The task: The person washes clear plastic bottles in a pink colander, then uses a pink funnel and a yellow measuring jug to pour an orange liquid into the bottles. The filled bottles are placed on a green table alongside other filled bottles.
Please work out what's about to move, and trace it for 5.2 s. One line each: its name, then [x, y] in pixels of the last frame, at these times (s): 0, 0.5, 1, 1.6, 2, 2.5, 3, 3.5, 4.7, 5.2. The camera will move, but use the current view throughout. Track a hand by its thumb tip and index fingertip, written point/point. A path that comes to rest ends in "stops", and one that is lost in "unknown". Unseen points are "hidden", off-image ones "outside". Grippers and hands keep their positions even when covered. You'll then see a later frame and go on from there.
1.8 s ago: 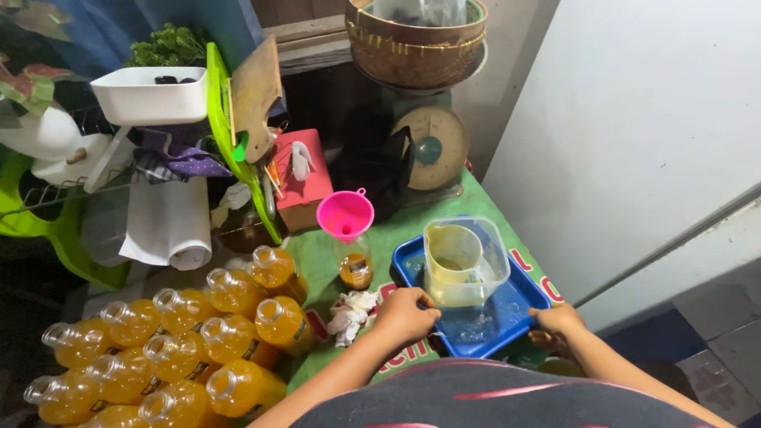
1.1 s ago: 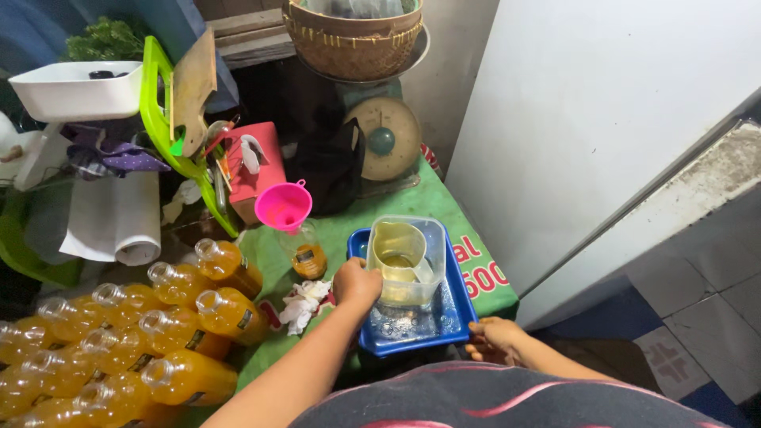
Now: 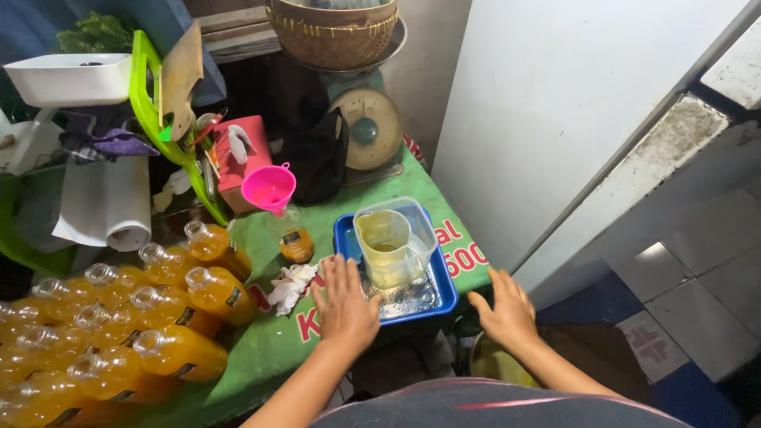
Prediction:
large metal pot: [505, 359] [505, 359] [505, 359] [505, 359] [505, 359] [511, 391] [512, 395] [506, 390] [597, 343] [621, 315]
left hand: [377, 296]/[347, 259] [404, 302]/[374, 247] [483, 335]/[456, 277] [554, 374]/[535, 320] [528, 380]/[515, 337] [481, 376]/[469, 371] [468, 375]/[461, 361] [462, 369]/[458, 373] [545, 324]/[547, 334] [565, 335]/[575, 333]
right hand: [472, 294]/[493, 265] [432, 305]/[452, 260] [515, 338]/[539, 293] [591, 367]/[613, 326] [560, 368]/[578, 335] [542, 386]/[560, 365] [563, 390]/[590, 395] [560, 408]/[583, 417] [718, 397]/[729, 385] outside

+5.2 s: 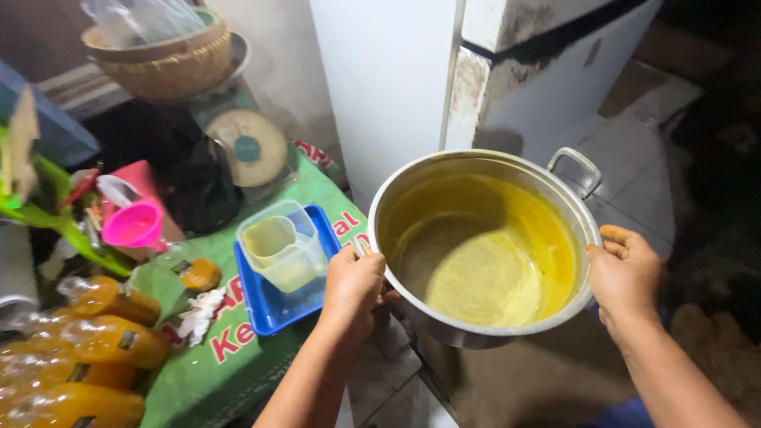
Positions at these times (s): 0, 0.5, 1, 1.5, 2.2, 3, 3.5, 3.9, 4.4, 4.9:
blue plastic tray: [290, 273] [290, 273] [290, 273] [290, 273] [319, 273] [344, 202] [316, 132] [306, 191] [313, 216] [305, 234]
clear square plastic container: [282, 246] [282, 246] [282, 246] [282, 246] [282, 246] [330, 171] [296, 81] [276, 143] [276, 169] [237, 180]
yellow measuring jug: [272, 241] [272, 241] [272, 241] [272, 241] [272, 241] [323, 174] [286, 82] [265, 149] [271, 175] [238, 190]
large metal pot: [483, 244] [455, 258] [331, 358] [197, 418] [180, 382] [218, 352] [295, 288] [313, 272] [310, 262] [304, 243]
left hand: [378, 263]/[386, 259] [326, 302]/[332, 294] outside outside outside outside [229, 360]/[221, 355] [246, 313]/[237, 311] [244, 297]/[227, 309] [291, 242]/[269, 219]
right hand: [590, 247]/[602, 228] [560, 214]/[566, 194] [444, 255]/[440, 234] [384, 285]/[387, 290] [360, 284]/[360, 291] [403, 213]/[401, 213] [398, 147]/[396, 145] [393, 188]/[386, 187] [396, 212]/[390, 212] [385, 220]/[378, 223]

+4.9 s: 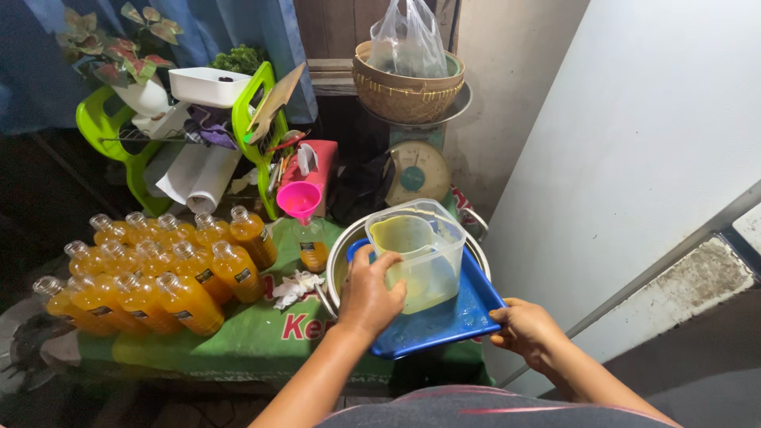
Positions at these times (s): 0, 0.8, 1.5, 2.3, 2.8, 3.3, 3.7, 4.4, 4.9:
blue plastic tray: [426, 300] [434, 284] [429, 287] [418, 287] [429, 273] [448, 259] [455, 252] [446, 243] [446, 243]
clear square plastic container: [416, 254] [401, 242] [372, 243] [365, 246] [367, 252] [382, 264] [391, 267] [391, 285] [385, 284]
yellow measuring jug: [403, 245] [390, 232] [360, 233] [355, 236] [356, 242] [371, 256] [380, 259] [385, 273] [379, 275]
left hand: [402, 283]/[397, 253] [385, 265]/[378, 252] [355, 266]/[351, 254] [350, 268]/[344, 255] [347, 274]/[344, 262] [359, 290]/[356, 279] [367, 293]/[367, 286] [371, 304]/[373, 299] [375, 316]/[369, 293]
right hand: [492, 312]/[483, 308] [492, 287]/[491, 298] [473, 237]/[482, 250] [448, 278]/[453, 275] [448, 241]/[452, 221] [455, 222]/[451, 203] [461, 219]/[464, 199] [422, 286]/[420, 280] [412, 291]/[410, 286]

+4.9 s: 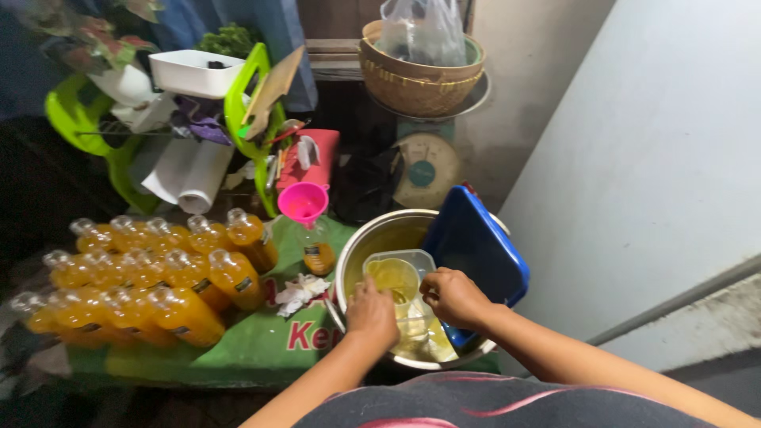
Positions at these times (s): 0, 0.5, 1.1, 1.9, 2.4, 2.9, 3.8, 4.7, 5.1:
blue plastic tray: [476, 259] [476, 259] [476, 259] [476, 259] [476, 259] [476, 259] [489, 241] stops
clear square plastic container: [398, 291] [400, 289] [394, 298] [393, 293] [396, 297] [396, 297] [410, 250] stops
yellow measuring jug: [391, 282] [391, 283] [402, 250] [446, 251] [448, 261] [448, 261] [471, 240] stops
large metal pot: [420, 291] [420, 291] [420, 291] [420, 291] [420, 291] [423, 285] [443, 251] stops
left hand: [388, 325]/[381, 299] [394, 349]/[390, 333] [400, 345]/[398, 336] [403, 342]/[398, 333] [376, 286]/[368, 271] [355, 291]/[343, 295] [373, 225]/[369, 232] [422, 249]/[393, 205] [424, 267]/[392, 216]
right hand: [428, 299]/[425, 293] [416, 311]/[408, 296] [435, 264]/[432, 254] [453, 289]/[461, 274] [499, 244]/[497, 238] [500, 225]/[491, 233] [527, 220]/[521, 229] [534, 193]/[535, 185] [434, 258]/[446, 217]

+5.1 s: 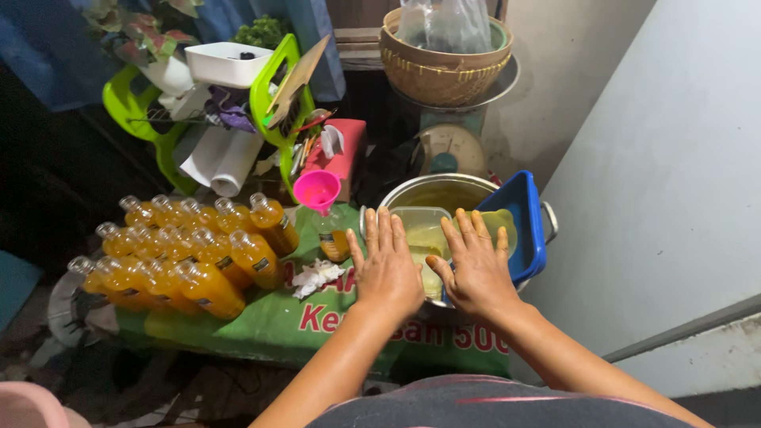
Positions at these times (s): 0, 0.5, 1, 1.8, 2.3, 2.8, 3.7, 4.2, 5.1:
pink funnel: [317, 189] [317, 189] [317, 189] [317, 202] [388, 169] [503, 225] [482, 251] [468, 246] [468, 246]
left hand: [419, 268]/[389, 216] [355, 249]/[316, 201] [291, 208]/[272, 170] [297, 199]/[301, 196] [336, 169]/[340, 174] [380, 295]/[391, 267] [377, 303]/[389, 273] [368, 254]/[367, 232] [333, 242]/[334, 233]
right hand: [430, 259]/[446, 219] [370, 251]/[387, 209] [315, 208]/[334, 178] [338, 202]/[337, 209] [409, 172]/[408, 174] [528, 229]/[539, 225] [497, 244]/[504, 234] [411, 314]/[411, 293] [386, 288]/[389, 273]

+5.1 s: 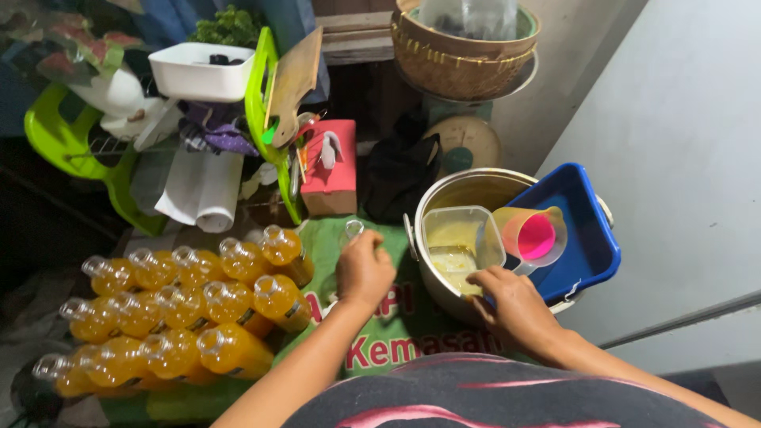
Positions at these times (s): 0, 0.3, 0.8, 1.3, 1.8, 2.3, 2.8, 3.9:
crumpled white tissue: [351, 304] [351, 304] [348, 301] [382, 287] [378, 266] [382, 282] [393, 263] [399, 273]
left hand: [383, 254]/[380, 243] [364, 338]/[367, 314] [359, 333]/[355, 307] [377, 283]/[370, 276] [370, 268]/[364, 263] [378, 282]/[379, 267] [383, 275]/[382, 266] [388, 284]/[398, 265]
right hand: [471, 300]/[469, 282] [446, 314]/[442, 300] [456, 324]/[451, 311] [391, 277]/[385, 262] [382, 263]/[385, 258] [384, 288]/[372, 248] [401, 263]/[397, 249] [413, 261]/[410, 250]

